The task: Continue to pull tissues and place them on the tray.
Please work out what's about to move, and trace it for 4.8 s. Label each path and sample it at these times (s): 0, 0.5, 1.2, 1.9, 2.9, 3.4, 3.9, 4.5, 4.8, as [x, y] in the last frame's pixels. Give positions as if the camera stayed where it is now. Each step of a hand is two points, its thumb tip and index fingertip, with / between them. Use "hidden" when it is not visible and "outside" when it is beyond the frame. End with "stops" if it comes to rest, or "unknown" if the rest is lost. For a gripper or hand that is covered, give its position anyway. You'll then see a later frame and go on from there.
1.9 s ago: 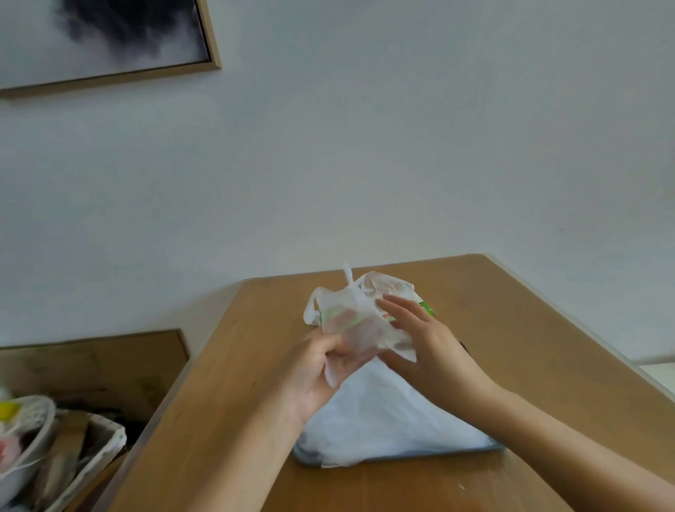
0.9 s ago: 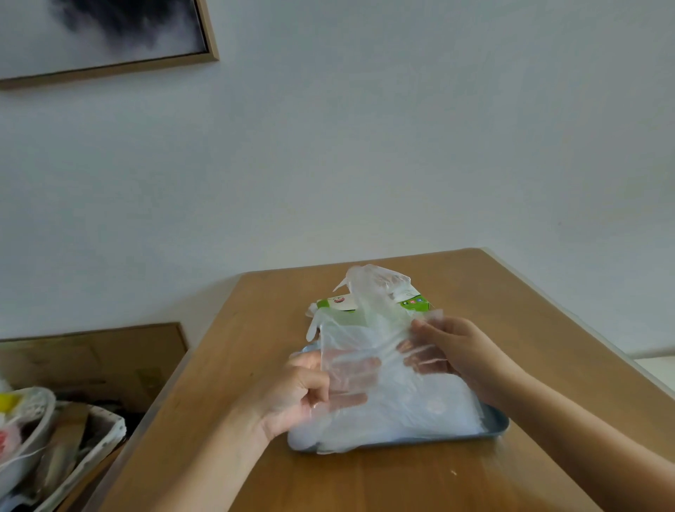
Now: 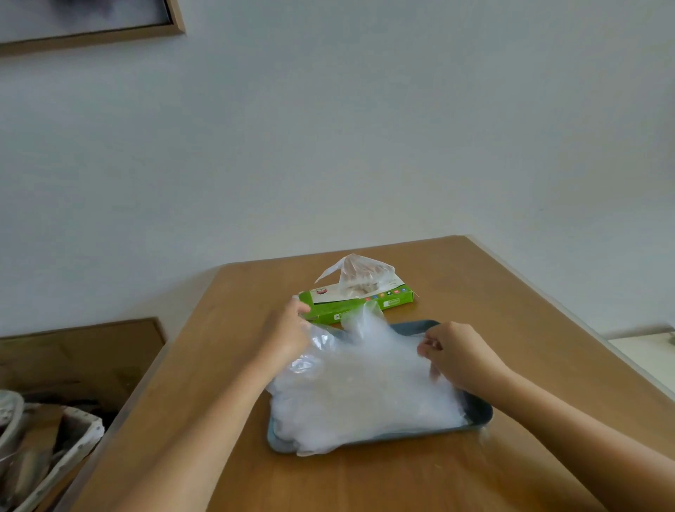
clear plastic glove: [364, 369] [360, 368] [381, 369] [351, 370] [364, 381] [364, 381] [364, 381] hidden hidden
clear plastic glove: [361, 273] [361, 273] [361, 273] [361, 273] [361, 273] [360, 271] [374, 261] [417, 353] [386, 334]
left hand: [302, 336]/[311, 314] [409, 375]/[420, 351] [383, 393]/[359, 384] [401, 376]/[402, 346] [333, 322]/[321, 302] [346, 324]/[341, 306] [319, 262]/[328, 274] [395, 348]/[410, 329] [337, 342]/[345, 336]
right hand: [422, 342]/[424, 358] [430, 344]/[436, 358] [437, 372]/[430, 373] [425, 374]/[425, 371] [409, 327]/[407, 305] [376, 270]/[384, 278] [373, 232]/[387, 239] [389, 352]/[370, 323] [374, 277]/[376, 288]

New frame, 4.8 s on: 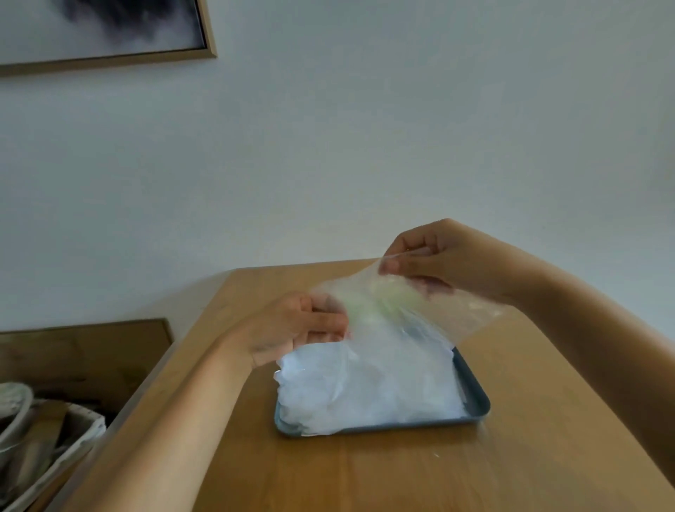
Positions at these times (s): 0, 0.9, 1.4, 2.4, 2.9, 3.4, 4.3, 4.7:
clear plastic glove: [390, 317] [376, 382] [366, 378] [381, 376] [371, 384] stops
left hand: [344, 327]/[352, 324] [354, 328]/[342, 350] [333, 334]/[332, 338] [385, 380]/[386, 350] [353, 337]/[337, 329] [346, 334]/[341, 309] [347, 331]/[344, 307] [346, 328]/[347, 306]
right hand: [381, 264]/[382, 275] [411, 339]/[413, 351] [412, 347]/[413, 353] [386, 339]/[377, 300] [389, 346]/[384, 339] [351, 308]/[350, 308] [361, 303]/[358, 304] [367, 279]/[367, 283]

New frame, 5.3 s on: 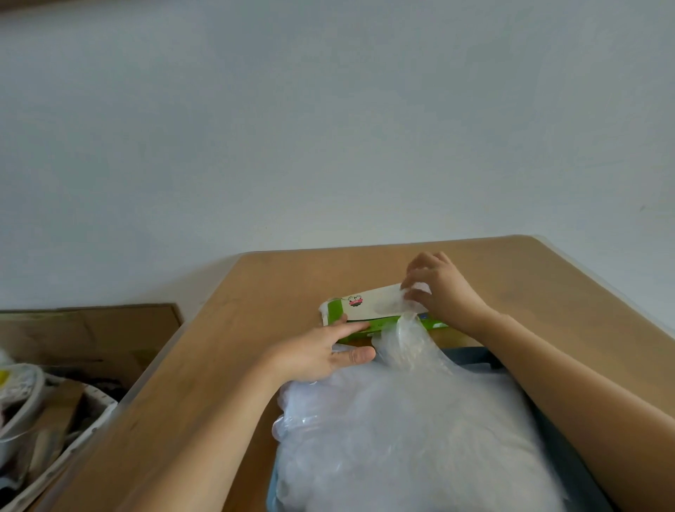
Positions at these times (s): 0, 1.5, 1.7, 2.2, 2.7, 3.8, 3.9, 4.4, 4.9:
clear plastic glove: [415, 298] [418, 275] [408, 269] [414, 267] [401, 274] [455, 231] [460, 234] [506, 354] [454, 436]
left hand: [377, 350]/[378, 316] [401, 287]/[395, 284] [408, 261]/[403, 268] [402, 257]/[391, 274] [383, 296]/[373, 295] [416, 301]/[409, 323] [406, 294]/[403, 312] [510, 307]/[513, 311] [469, 419]/[462, 378]
right hand: [401, 290]/[401, 292] [443, 242]/[439, 247] [413, 291]/[437, 290] [428, 274]/[429, 286] [455, 266]/[446, 269] [483, 193]/[478, 198] [488, 191]/[475, 203] [491, 277]/[478, 315] [470, 370]/[449, 347]

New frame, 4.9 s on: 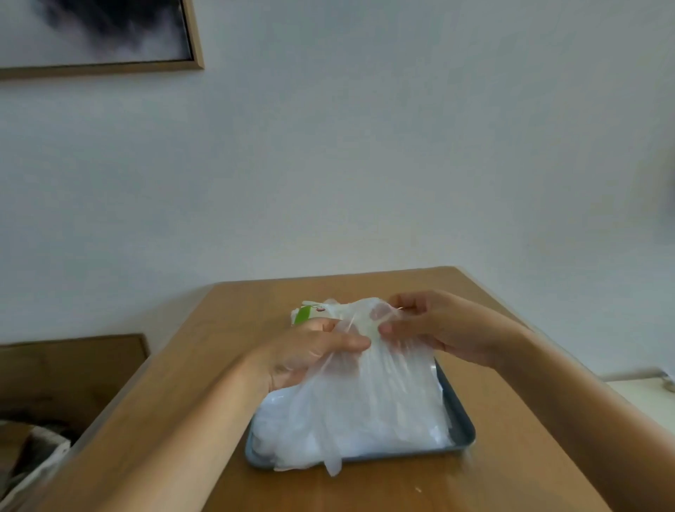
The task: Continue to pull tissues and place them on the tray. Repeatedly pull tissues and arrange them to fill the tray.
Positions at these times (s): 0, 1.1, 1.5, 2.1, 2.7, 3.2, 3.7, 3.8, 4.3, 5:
clear plastic glove: [369, 375] [338, 398] [365, 400] [359, 401] [352, 406] [352, 406] [352, 406] [352, 406] [352, 406] hidden
clear plastic glove: [349, 312] [349, 312] [349, 312] [349, 312] [349, 312] [340, 313] [344, 289] [346, 273] [355, 308] [354, 304]
left hand: [373, 355]/[377, 343] [295, 375]/[284, 364] [371, 383]/[372, 370] [382, 410]/[373, 368] [340, 439]/[321, 362] [326, 320]/[328, 310] [334, 335]/[337, 324] [334, 331]/[337, 329] [352, 292]/[354, 296] [325, 307]/[336, 325]
right hand: [376, 330]/[370, 326] [381, 365]/[370, 359] [386, 376]/[379, 368] [377, 343]/[356, 323] [387, 435]/[361, 375] [356, 313]/[348, 294] [350, 267]/[352, 274] [356, 249]/[354, 258] [376, 287]/[362, 303] [398, 303]/[391, 316]

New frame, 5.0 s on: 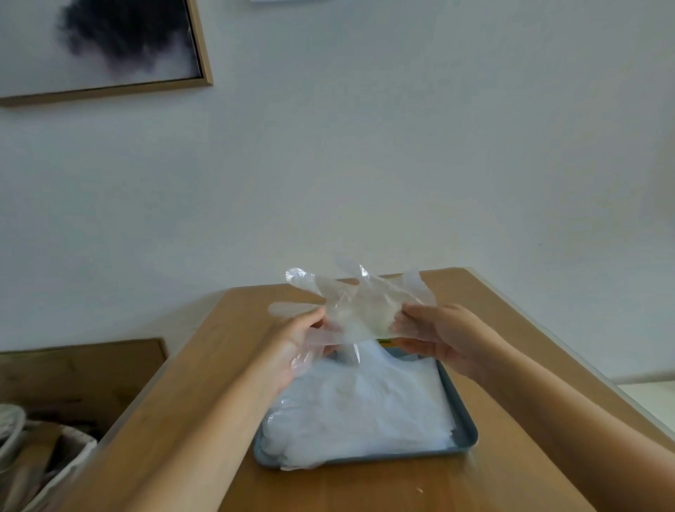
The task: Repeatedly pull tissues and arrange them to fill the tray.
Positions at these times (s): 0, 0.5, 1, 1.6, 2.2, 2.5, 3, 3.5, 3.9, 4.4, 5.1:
clear plastic glove: [359, 308] [356, 381] [351, 396] [353, 394] [354, 401] stops
left hand: [329, 312]/[338, 329] [317, 346]/[320, 363] [290, 377]/[279, 391] [398, 410]/[383, 381] [392, 417]/[366, 368] [347, 438]/[321, 372] [318, 323]/[318, 317] [329, 324]/[336, 324] [329, 329]/[336, 325] stops
right hand: [400, 307]/[392, 319] [395, 350]/[391, 339] [408, 378]/[400, 359] [404, 380]/[407, 356] [376, 399]/[361, 371] [390, 444]/[369, 382] [372, 307]/[359, 307] [351, 322]/[348, 333] [358, 323]/[355, 326] [359, 312]/[358, 317] [363, 321]/[358, 311]

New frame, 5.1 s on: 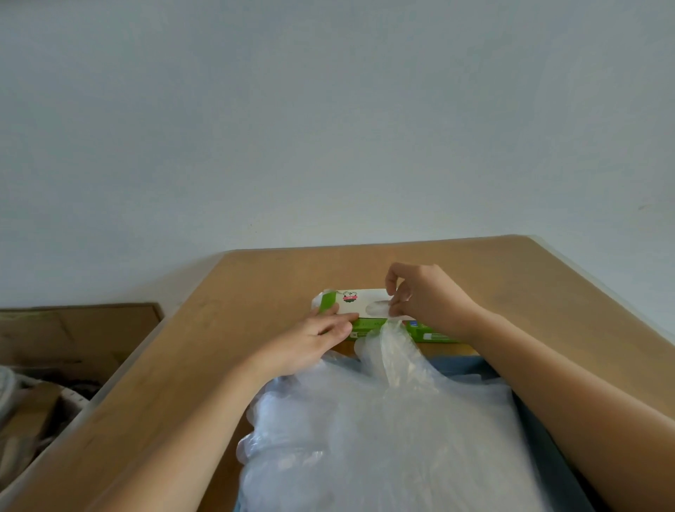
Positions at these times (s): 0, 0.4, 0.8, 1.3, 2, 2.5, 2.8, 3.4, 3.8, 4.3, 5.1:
clear plastic glove: [388, 307] [394, 301] [394, 305] [407, 296] [431, 265] [426, 270] [396, 265] [416, 280] [449, 246] [459, 342] [344, 305]
left hand: [351, 325]/[362, 311] [354, 325]/[363, 307] [354, 325]/[365, 309] [355, 328]/[367, 312] [356, 331]/[367, 311] [365, 315]/[359, 307] [414, 265]/[395, 262] [383, 305]/[399, 306] [372, 283]/[390, 285] [461, 340]/[436, 323] [338, 263]/[344, 253]
right hand: [398, 310]/[392, 297] [394, 284]/[388, 289] [391, 303]/[398, 300] [388, 290]/[383, 268] [448, 247]/[436, 253] [433, 264]/[425, 263] [407, 266]/[405, 271] [422, 274]/[429, 284] [458, 213]/[445, 209] [447, 317]/[407, 276] [405, 266]/[384, 301]

